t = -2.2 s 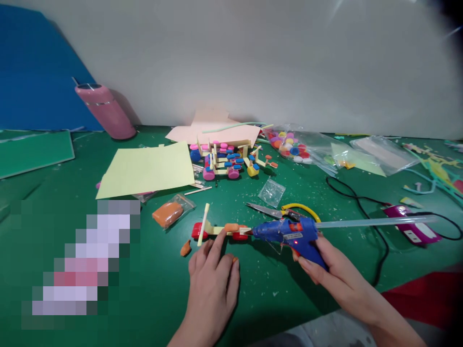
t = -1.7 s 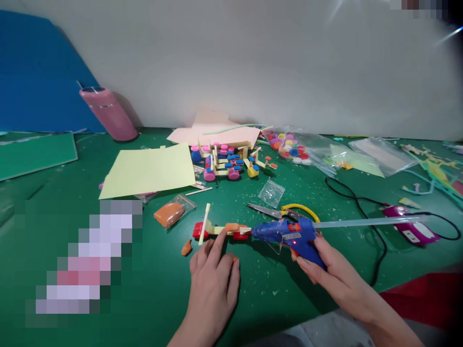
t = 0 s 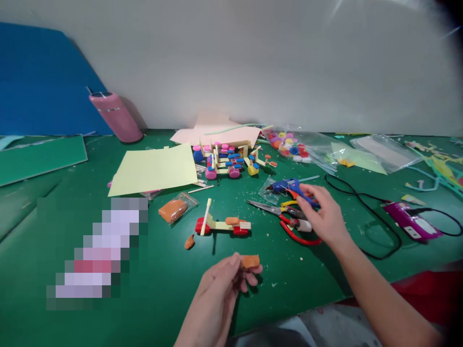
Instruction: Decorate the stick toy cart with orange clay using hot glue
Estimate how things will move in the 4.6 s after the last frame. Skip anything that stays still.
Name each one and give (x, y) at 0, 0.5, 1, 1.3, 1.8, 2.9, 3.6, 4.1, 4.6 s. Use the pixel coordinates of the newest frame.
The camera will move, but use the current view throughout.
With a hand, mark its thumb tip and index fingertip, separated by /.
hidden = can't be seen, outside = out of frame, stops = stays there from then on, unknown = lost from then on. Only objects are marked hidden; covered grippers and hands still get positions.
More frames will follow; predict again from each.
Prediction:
orange clay piece: (250, 261) (252, 258) (253, 256) (255, 259) (254, 260) (254, 222) (245, 223) stops
left hand: (242, 254)/(258, 263) (232, 247)/(252, 258) (250, 257)/(256, 264) (248, 258)/(254, 265) (249, 259)/(253, 270) (248, 250)/(254, 253) (242, 253)/(246, 247) (242, 256)/(247, 247) (242, 251)/(248, 226)
right hand: (298, 201)/(297, 189) (253, 269)/(250, 250) (251, 266)/(247, 250) (251, 267)/(245, 253) (250, 268)/(244, 253) (257, 229)/(254, 220) (249, 227)/(244, 219) stops

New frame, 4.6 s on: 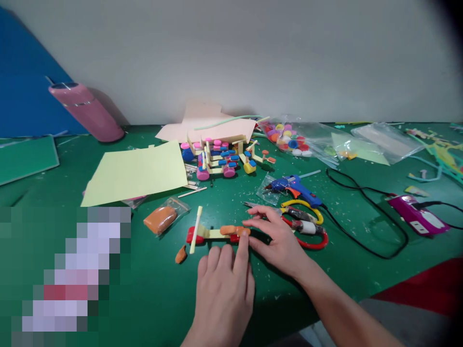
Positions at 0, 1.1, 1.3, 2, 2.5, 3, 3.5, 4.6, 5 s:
right hand: (248, 238)/(242, 225) (248, 238)/(241, 227) (251, 239)/(246, 224) (262, 249)/(252, 231) (255, 257)/(248, 231) (256, 258)/(249, 230) (257, 259)/(249, 234) (248, 244)/(242, 224) (247, 240)/(240, 226)

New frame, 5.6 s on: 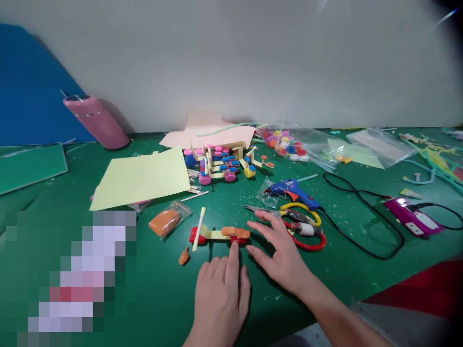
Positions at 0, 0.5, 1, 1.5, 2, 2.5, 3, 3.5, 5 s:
left hand: (241, 268)/(237, 244) (241, 266)/(239, 242) (241, 267)/(242, 243) (240, 267)/(241, 243) (240, 266)/(240, 240) (240, 266)/(241, 241) (239, 266)/(240, 240) (239, 265)/(240, 242) (192, 281)/(190, 271)
right hand: (251, 248)/(248, 225) (251, 256)/(243, 233) (245, 252)/(240, 228) (247, 250)/(241, 228) (254, 254)/(247, 232) (277, 225)/(272, 227) (251, 254)/(243, 230) (246, 250)/(240, 228) (271, 224)/(264, 223)

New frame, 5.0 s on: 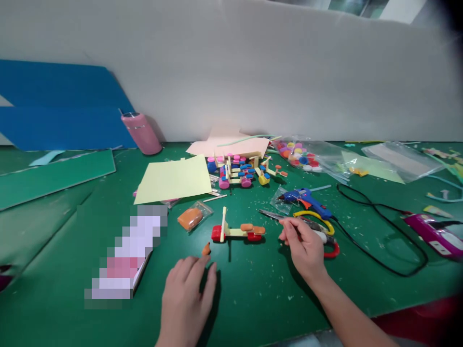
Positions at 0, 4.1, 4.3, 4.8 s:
orange clay piece: (206, 250) hidden (262, 265) (252, 269)
right hand: (286, 225)/(279, 223) (236, 307)/(229, 230) (244, 271)/(243, 210) (255, 280)/(256, 254)

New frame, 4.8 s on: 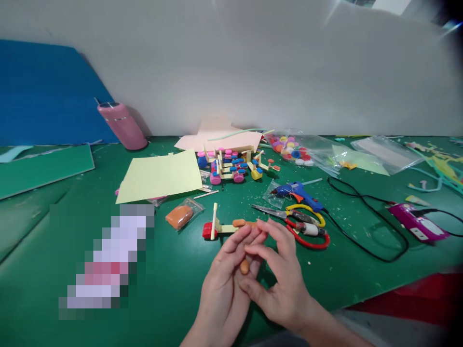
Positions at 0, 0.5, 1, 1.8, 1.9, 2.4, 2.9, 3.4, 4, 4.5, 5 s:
orange clay piece: (245, 266) (249, 274) (249, 272) (243, 270) (243, 270) (250, 270) (249, 271) (245, 272) (248, 273) stops
left hand: (246, 245)/(249, 227) (246, 265)/(255, 270) (251, 271)/(255, 276) (254, 269)/(256, 281) (255, 271)/(257, 281) (253, 268)/(259, 279) (248, 267)/(257, 282) (243, 265)/(255, 274) (253, 271)/(259, 285) (252, 274)/(259, 293) (253, 271)/(259, 291)
right hand: (247, 278)/(248, 251) (251, 281)/(245, 264) (245, 281)/(238, 260) (243, 282)/(236, 267) (244, 282)/(237, 267) (243, 286)/(236, 264) (243, 283)/(235, 268) (244, 282)/(237, 269) (242, 283)/(237, 270) (242, 288)/(237, 271) unknown

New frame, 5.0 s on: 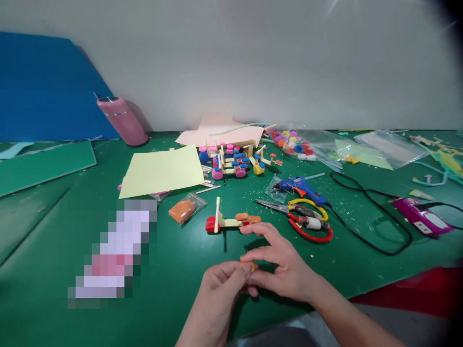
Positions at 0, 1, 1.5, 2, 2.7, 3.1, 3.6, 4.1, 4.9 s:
left hand: (257, 263)/(264, 281) (249, 261)/(259, 274) (253, 262)/(260, 272) (260, 263)/(259, 278) (255, 259)/(261, 271) (251, 261)/(259, 278) (260, 265)/(266, 283) (260, 263)/(268, 278) (257, 262)/(266, 274)

